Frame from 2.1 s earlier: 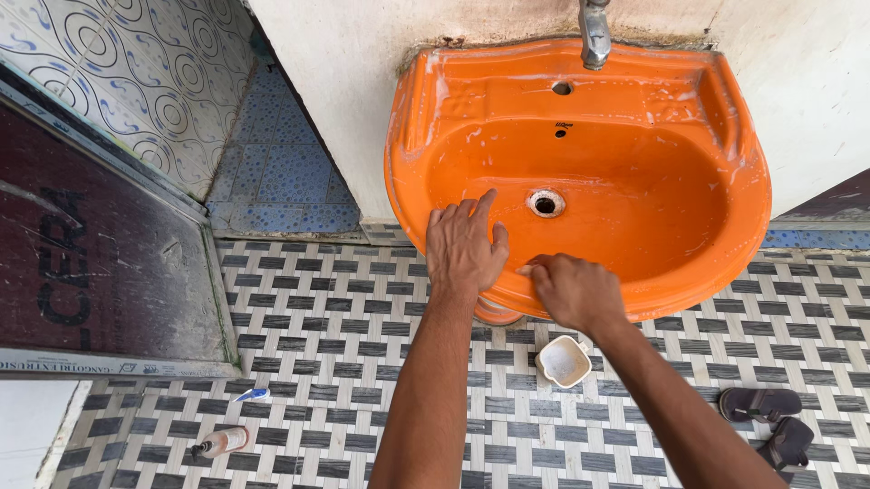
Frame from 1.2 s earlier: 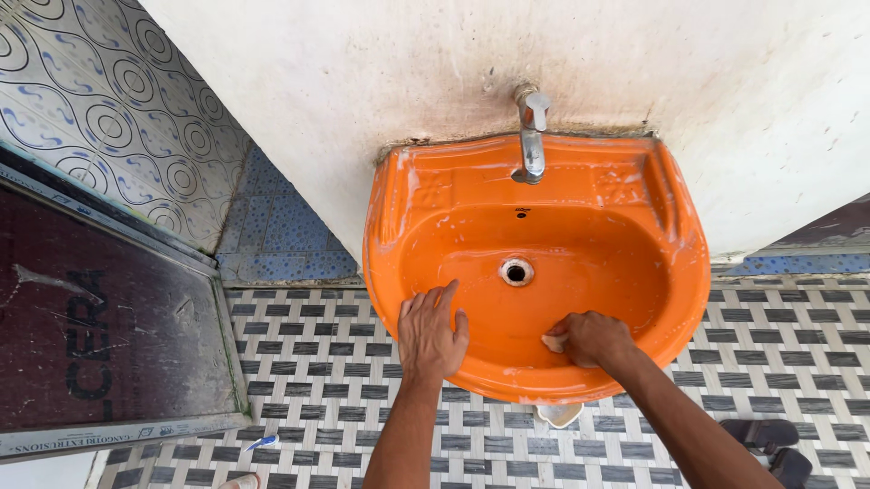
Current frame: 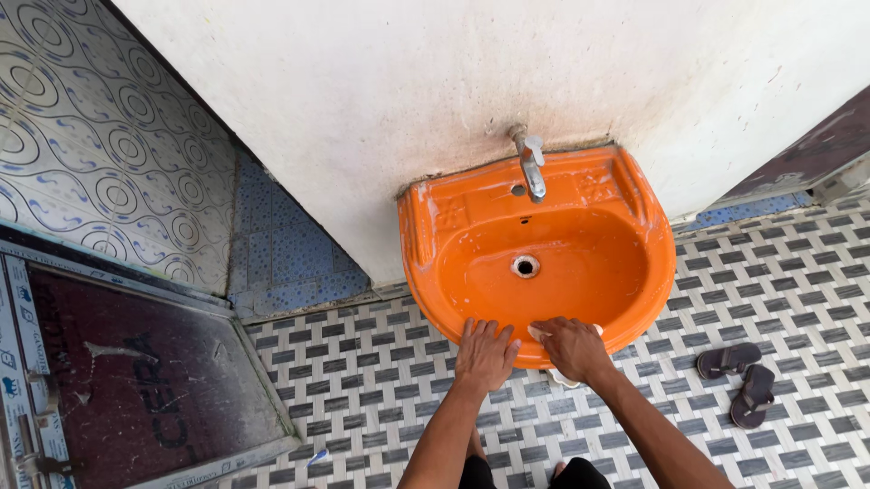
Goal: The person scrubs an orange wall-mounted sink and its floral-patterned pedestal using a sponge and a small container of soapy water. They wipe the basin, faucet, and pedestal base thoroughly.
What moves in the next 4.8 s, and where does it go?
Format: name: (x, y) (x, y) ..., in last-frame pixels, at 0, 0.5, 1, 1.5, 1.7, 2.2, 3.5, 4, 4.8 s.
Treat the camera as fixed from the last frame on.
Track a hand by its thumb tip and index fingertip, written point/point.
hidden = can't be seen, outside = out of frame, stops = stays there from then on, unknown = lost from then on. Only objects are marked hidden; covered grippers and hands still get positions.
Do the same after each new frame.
small beige sponge: (538, 331) (591, 322) (551, 337) (507, 340) (521, 344) (595, 290) (583, 328) (518, 330) (554, 301)
left hand: (517, 342)/(507, 330) (524, 337)/(507, 339) (559, 351)/(548, 358) (504, 346)/(483, 333) (513, 350)/(495, 338) (509, 346)/(489, 321) (536, 353)/(520, 342) (527, 347)/(506, 341) (519, 336)/(493, 297)
right hand: (543, 337)/(539, 327) (602, 318)/(591, 314) (561, 346)/(550, 317) (514, 350)/(502, 330) (535, 352)/(521, 338) (612, 289)/(597, 278) (602, 324)/(590, 313) (530, 337)/(528, 324) (572, 302)/(569, 298)

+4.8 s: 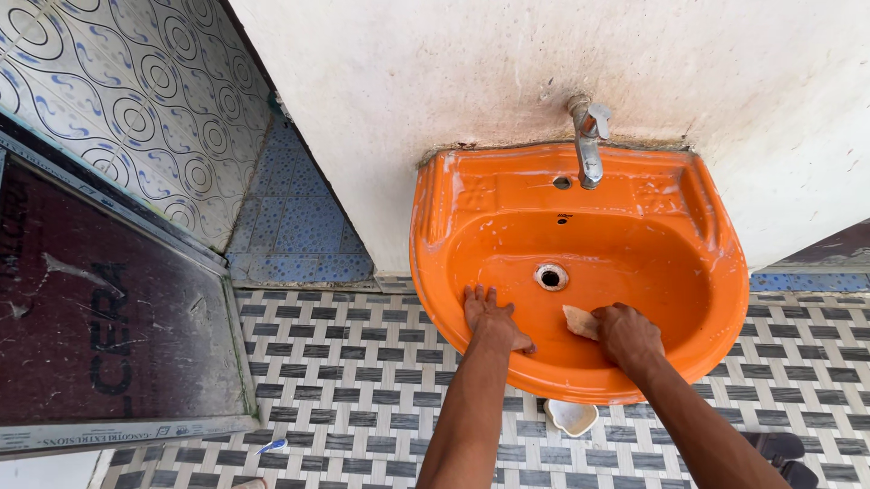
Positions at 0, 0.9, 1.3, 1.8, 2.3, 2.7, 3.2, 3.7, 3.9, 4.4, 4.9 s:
small beige sponge: (580, 322) (572, 292) (601, 291) (580, 293) (560, 296) (591, 276) (535, 276) (655, 263) (653, 236) (546, 190) (505, 181)
left hand: (532, 353)/(509, 304) (546, 344)/(523, 287) (543, 352)/(522, 314) (523, 360)/(509, 329) (529, 325)/(521, 289) (539, 312)/(533, 274) (541, 325)/(530, 279) (472, 297)/(473, 254) (458, 266)/(464, 214) (473, 258)/(481, 199) (489, 253)/(483, 187)
right hand: (602, 327)/(598, 322) (592, 294)/(593, 293) (610, 300)/(613, 303) (532, 348)/(526, 337) (569, 308)/(572, 299) (599, 284)/(610, 284) (539, 286)/(544, 285) (658, 279)/(670, 267) (669, 225)/(674, 222) (543, 200)/(555, 197) (511, 190)/(519, 184)

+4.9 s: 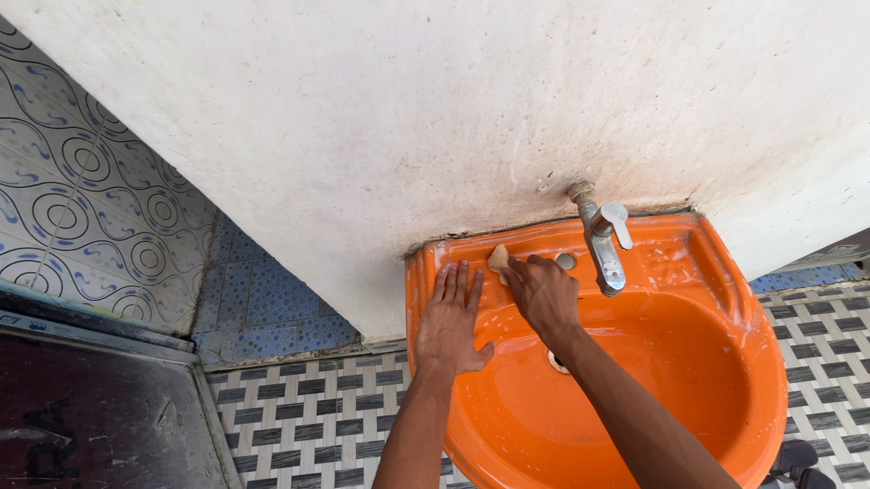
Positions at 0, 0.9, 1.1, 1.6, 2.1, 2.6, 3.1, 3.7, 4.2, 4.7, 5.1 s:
small beige sponge: (498, 259) (506, 241) (534, 228) (667, 219) (579, 227) (489, 236) (468, 261) (474, 302) (540, 377) (611, 457) (736, 414)
left hand: (490, 345)/(474, 270) (485, 317)/(486, 267) (485, 318)/(485, 267) (485, 318)/(486, 268) (485, 321)/(477, 265) (490, 331)/(462, 275) (486, 330)/(461, 280) (479, 346)/(458, 299) (493, 423)/(489, 363) outside (635, 486)/(589, 488)
right hand: (506, 271)/(512, 260) (525, 255)/(518, 234) (565, 241)/(547, 218) (692, 224)/(682, 212) (609, 227)/(612, 219) (501, 246)/(496, 236) (482, 262)/(479, 255) (482, 310)/(487, 302) (496, 413)/(498, 405) (631, 470)/(627, 444) (758, 426)/(749, 407)

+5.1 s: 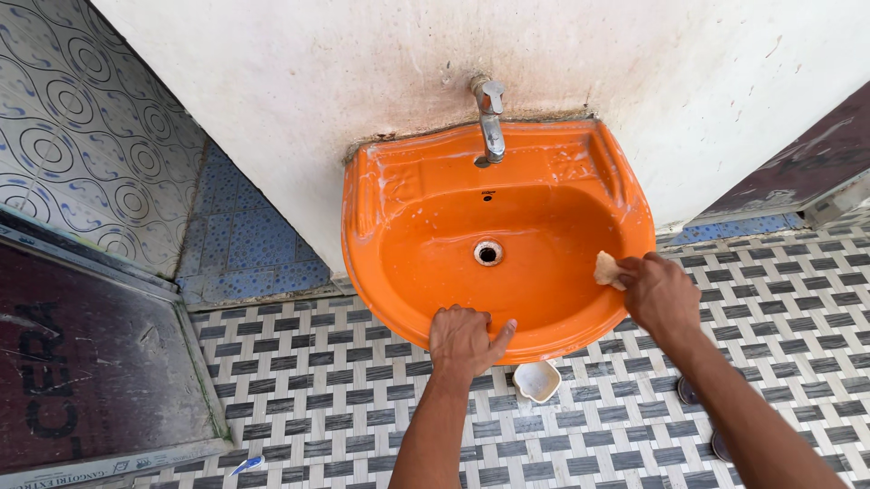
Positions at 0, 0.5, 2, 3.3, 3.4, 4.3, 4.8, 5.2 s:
small beige sponge: (608, 270) (535, 309) (569, 306) (600, 199) (620, 208) (588, 177) (552, 153) (469, 165)
left hand: (514, 324)/(483, 337) (505, 323)/(483, 335) (501, 326)/(476, 344) (502, 333)/(478, 329) (501, 333)/(477, 329) (521, 318)/(489, 279) (412, 224)/(414, 190) (402, 206)/(394, 184)
right hand: (622, 276)/(619, 264) (554, 315)/(550, 306) (586, 320)/(587, 308) (615, 209)/(613, 195) (630, 219)/(635, 208) (591, 188)/(594, 181) (547, 155)/(560, 154) (463, 168)/(474, 163)

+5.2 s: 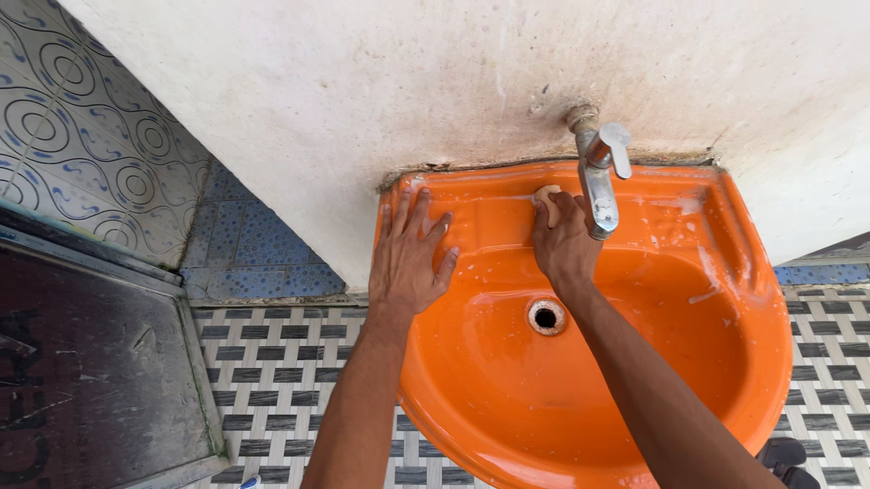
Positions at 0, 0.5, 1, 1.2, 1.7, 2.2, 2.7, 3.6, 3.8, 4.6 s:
small beige sponge: (548, 200) (432, 221) (436, 320) (472, 383) (668, 436) (556, 441) (482, 381) (559, 326) (516, 313) (562, 364)
left hand: (455, 248)/(446, 214) (418, 239)/(412, 202) (433, 338)/(419, 284) (470, 403)/(455, 359) outside/(560, 433) (548, 473)/(541, 419) (487, 434)/(466, 368) (542, 428)/(509, 335) (548, 420)/(509, 322) (571, 418)/(533, 346)
right hand: (540, 203)/(554, 197) (424, 227)/(434, 223) (436, 335)/(442, 310) (483, 400)/(481, 376) (682, 461)/(688, 438) (555, 470)/(565, 444) (479, 387)/(489, 400) (563, 337)/(574, 323) (527, 324)/(526, 308) (568, 380)/(574, 352)

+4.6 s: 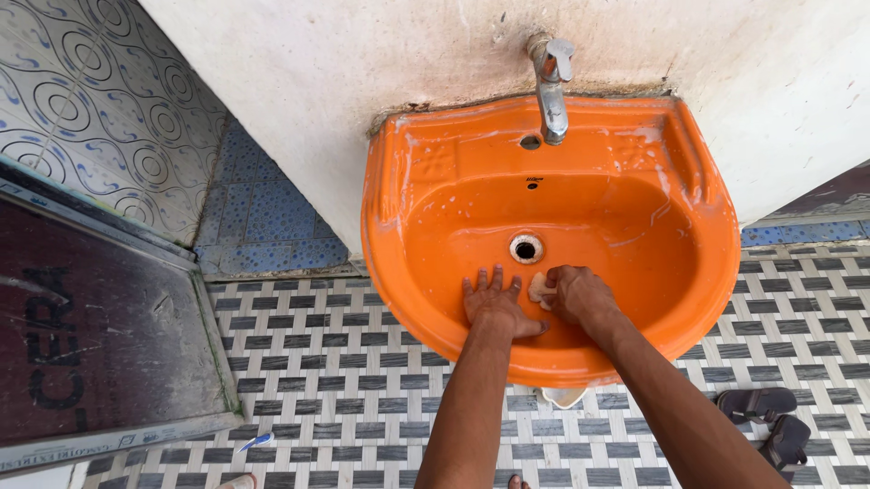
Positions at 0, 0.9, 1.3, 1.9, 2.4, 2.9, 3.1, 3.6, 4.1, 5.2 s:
small beige sponge: (541, 289) (532, 322) (544, 329) (584, 322) (617, 267) (609, 177) (550, 193) (573, 299) (616, 310) (534, 246)
left hand: (546, 329)/(515, 275) (520, 350)/(510, 319) (525, 362)/(525, 323) (539, 351)/(513, 322) (565, 333)/(545, 311) (544, 286)/(530, 257) (530, 314)/(525, 284) (513, 304)/(509, 275) (507, 278)/(495, 267) (530, 241)/(497, 222)
right hand: (547, 302)/(552, 279) (548, 331)/(551, 325) (558, 341)/(561, 330) (597, 333)/(605, 331) (624, 269)/(634, 257) (634, 193)/(639, 180) (583, 213)/(584, 190) (597, 317)/(603, 308) (623, 315)/(627, 318) (555, 258)/(550, 254)

